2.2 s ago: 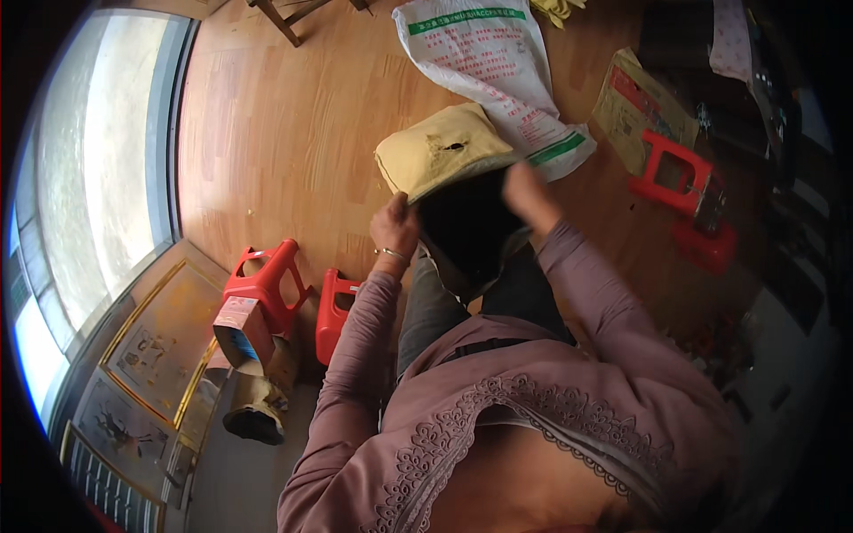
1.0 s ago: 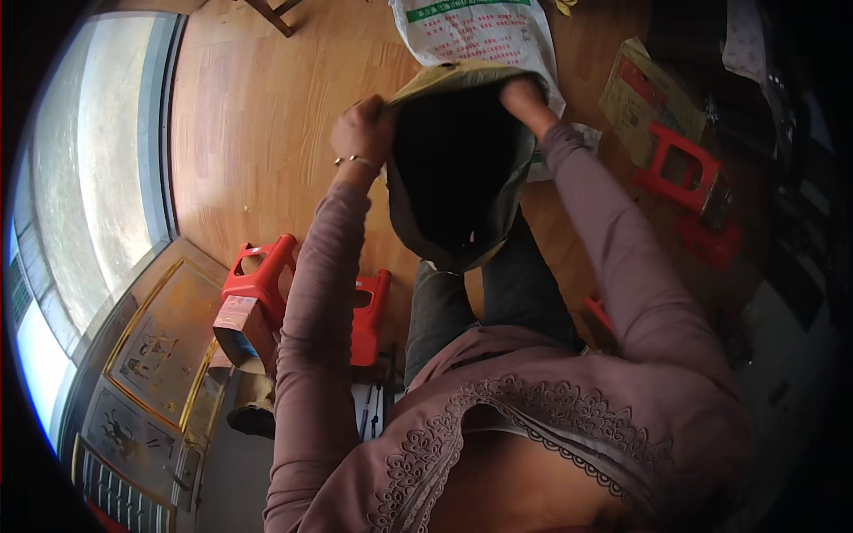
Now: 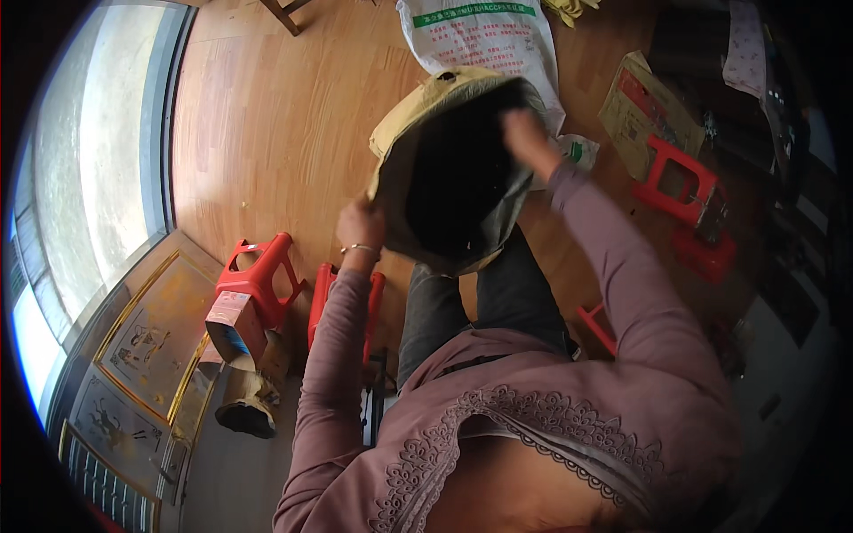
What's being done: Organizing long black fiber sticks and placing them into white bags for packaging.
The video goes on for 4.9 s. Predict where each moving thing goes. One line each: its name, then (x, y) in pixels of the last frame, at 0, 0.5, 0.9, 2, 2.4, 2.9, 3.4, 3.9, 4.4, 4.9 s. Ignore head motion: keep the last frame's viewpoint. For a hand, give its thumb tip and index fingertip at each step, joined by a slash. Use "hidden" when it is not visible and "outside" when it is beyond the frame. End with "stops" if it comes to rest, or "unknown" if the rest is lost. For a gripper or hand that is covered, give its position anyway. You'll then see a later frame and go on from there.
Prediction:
yellow-brown paper sack: (453, 167) (461, 151) (455, 141) (469, 138) (475, 131) (472, 137) (469, 136) (475, 139) (464, 138) (461, 138)
left hand: (379, 198)/(369, 199) (367, 160)/(361, 161) (368, 163)/(359, 167) (406, 158)/(402, 161) (417, 143)/(412, 143) (400, 159)/(396, 162) (397, 149)/(395, 153) (406, 157)/(402, 162) stops
right hand: (514, 125)/(512, 125) (533, 99)/(528, 97) (510, 92)/(507, 93) (499, 144)/(522, 105) (538, 84)/(538, 85) (527, 104)/(529, 96) (511, 129)/(511, 130) (533, 118)/(531, 123) (509, 133)/(516, 133) (509, 116)/(510, 115)

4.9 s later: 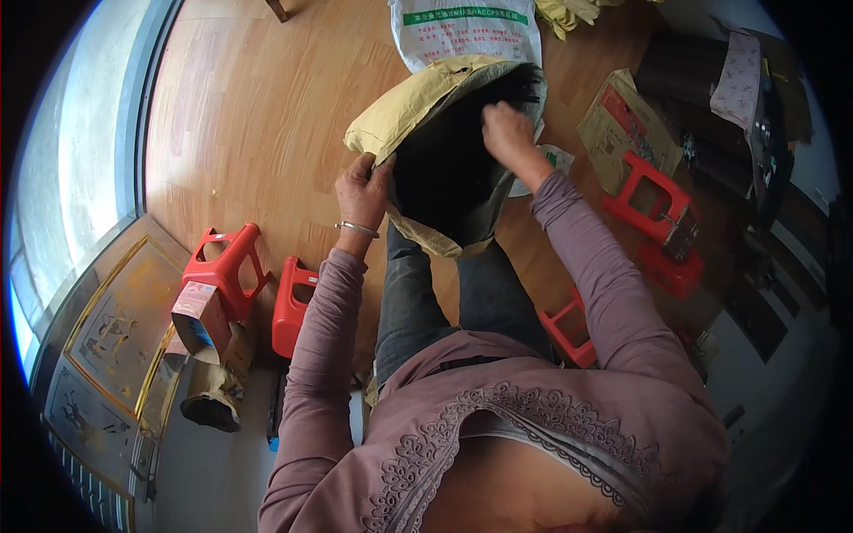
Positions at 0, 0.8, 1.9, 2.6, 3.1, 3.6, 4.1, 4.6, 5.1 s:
yellow-brown paper sack: (441, 149) (437, 150) (449, 155) (447, 160) (452, 158) (457, 159) (451, 158) (443, 161) (439, 156)
left hand: (390, 161)/(382, 166) (381, 163)/(377, 167) (380, 177)/(373, 186) (375, 180)/(368, 186) (376, 182)/(371, 183) (378, 183)/(373, 185) (376, 179)/(371, 184) (352, 189)/(352, 186) (352, 183)/(348, 188)
right hand: (492, 129)/(492, 128) (487, 153)/(484, 149) (506, 135)/(507, 135) (480, 170)/(479, 166) (471, 172)/(470, 174) (514, 142)/(513, 145) (528, 101)/(530, 100) (479, 160)/(481, 161) (522, 112)/(522, 117)

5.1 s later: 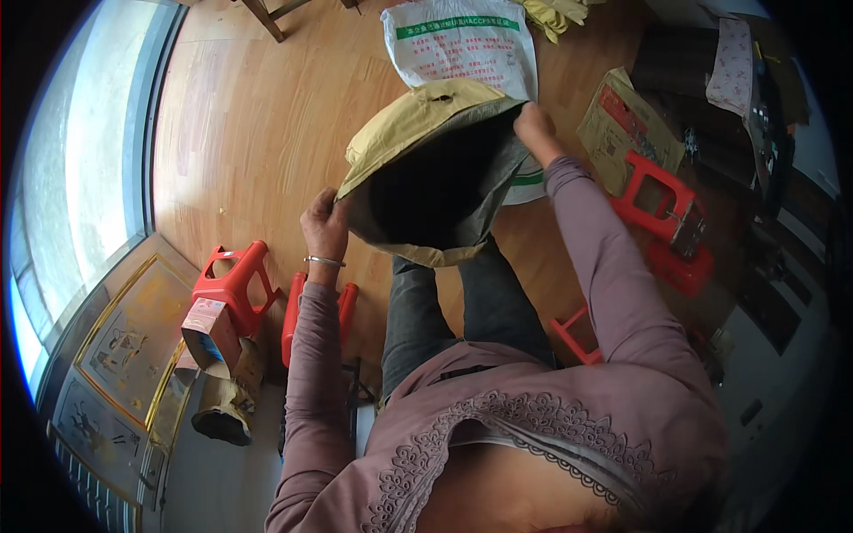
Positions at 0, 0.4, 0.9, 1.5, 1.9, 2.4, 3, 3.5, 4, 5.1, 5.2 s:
yellow-brown paper sack: (429, 168) (432, 170) (431, 171) (427, 167) (429, 168) (430, 177) (430, 174) (433, 176) (438, 182) (427, 151) (422, 150)
left hand: (344, 200)/(341, 204) (351, 204)/(349, 205) (346, 192)/(345, 194) (363, 183)/(357, 186) (364, 185)/(358, 188) (382, 202)/(372, 201) (362, 196)/(356, 200) (361, 200)/(355, 203) (366, 205)/(362, 206) (385, 241)/(384, 221) (385, 243)/(386, 223)
right hand: (510, 117)/(511, 123) (491, 133)/(495, 133) (480, 140)/(482, 133) (429, 171)/(428, 159) (397, 177)/(402, 155) (428, 176)/(424, 177) (429, 195)/(420, 171) (421, 180)/(421, 180) (471, 265)/(469, 259) (431, 207)/(436, 195) (424, 205)/(429, 194)

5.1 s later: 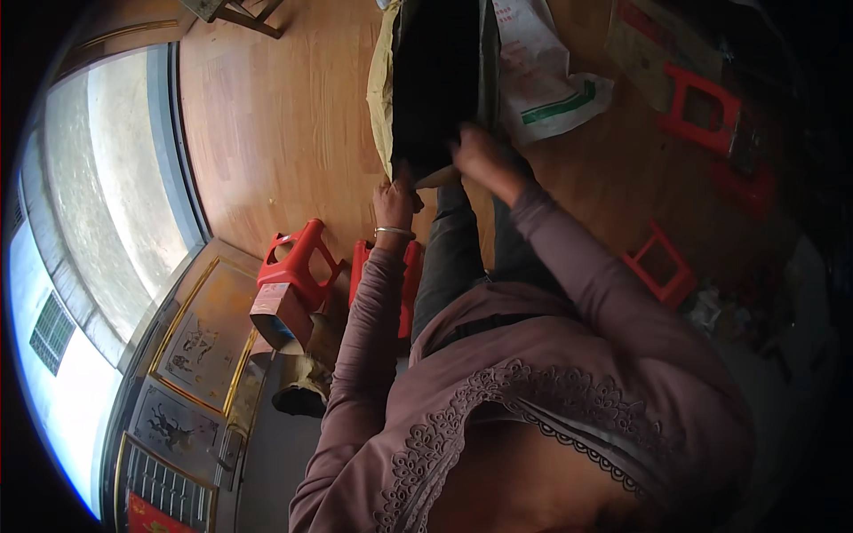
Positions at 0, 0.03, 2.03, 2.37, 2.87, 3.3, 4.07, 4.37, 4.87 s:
yellow-brown paper sack: (433, 87) (428, 87) (460, 87) (461, 82) (464, 80) (459, 81) (459, 92) (450, 88) (457, 93)
large bundle of black fiber sticks: hidden hidden hidden hidden hidden hidden (487, 185) (469, 183) (522, 132)
left hand: (413, 183)/(408, 164) (414, 185)/(411, 166) (448, 194)/(453, 183) (444, 189)/(450, 186) (448, 192)/(447, 188) (443, 190)/(444, 188) (441, 195)/(443, 209) (441, 199)/(447, 216) (432, 198)/(435, 214)
right hand: (452, 140)/(455, 127) (446, 140)/(449, 128) (499, 156)/(497, 157) (496, 151)/(493, 153) (515, 149)/(517, 153) (543, 161)/(542, 162) (499, 100)/(504, 113) (446, 147)/(446, 158) (514, 113)/(501, 121)

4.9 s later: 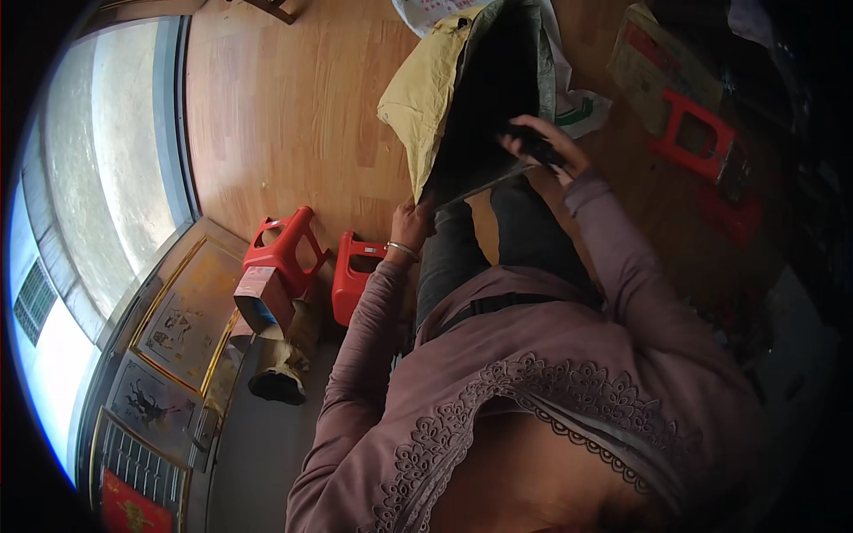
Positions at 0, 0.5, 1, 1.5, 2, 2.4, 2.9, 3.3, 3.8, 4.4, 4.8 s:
yellow-brown paper sack: (467, 100) (472, 92) (474, 88) (470, 88) (479, 91) (481, 92) (484, 94) (465, 79) (473, 93) (415, 127) (417, 149)
large bundle of black fiber sticks: (522, 144) (525, 148) (479, 189) (606, 219) (594, 227) (596, 222) (634, 241) (622, 253) (624, 234) (623, 201) (574, 198)
left hand: (430, 196)/(432, 212) (445, 192)/(447, 206) (444, 187)/(444, 197) (454, 183)/(454, 193) (454, 178)/(457, 195) (454, 182)/(455, 200) (449, 176)/(454, 195) (447, 162)/(442, 161) (427, 177)/(432, 194) (384, 255)/(379, 252) (408, 265)/(397, 264)
right hand: (517, 126)/(504, 131) (516, 136)/(507, 137) (500, 171)/(490, 181) (651, 238)/(632, 248) (634, 238)/(615, 228) (588, 152)/(578, 147) (609, 233)/(605, 237) (630, 286)/(620, 271) (627, 227)/(621, 222) (628, 197)/(618, 196) (581, 183)/(570, 188)

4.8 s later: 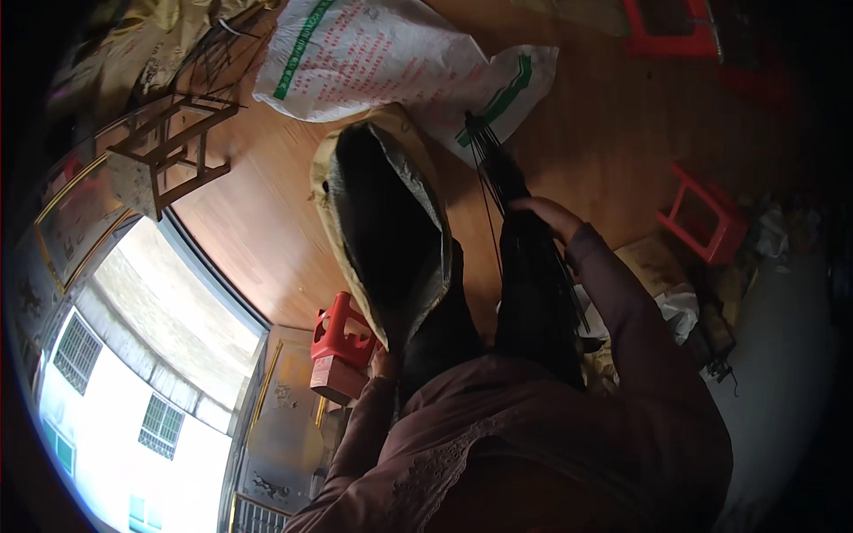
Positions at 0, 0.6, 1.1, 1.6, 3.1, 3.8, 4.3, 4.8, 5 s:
yellow-brown paper sack: (381, 220) (363, 195) stops
large bundle of black fiber sticks: (520, 220) (497, 173) (488, 179) (466, 169) (498, 171) (473, 180) (495, 183) (502, 176) (494, 176)
small bundle of black fiber sticks: hidden hidden hidden hidden hidden (541, 239) (535, 214) (539, 215) (566, 214)
left hand: (395, 348)/(390, 346) (490, 165)/(482, 159) (489, 177)/(489, 182) (473, 183)/(473, 184) (503, 166)/(494, 173) (493, 188)/(495, 187) (509, 197)/(506, 198) (518, 192)/(514, 199) (513, 191)/(508, 198)
right hand: (515, 202)/(510, 210) (505, 173)/(496, 181) (508, 187)/(501, 195) (508, 174)/(497, 180) (523, 280)/(538, 252) (551, 254)/(548, 257) (538, 236)/(537, 227) (542, 236)/(539, 229) (569, 224)/(564, 222)

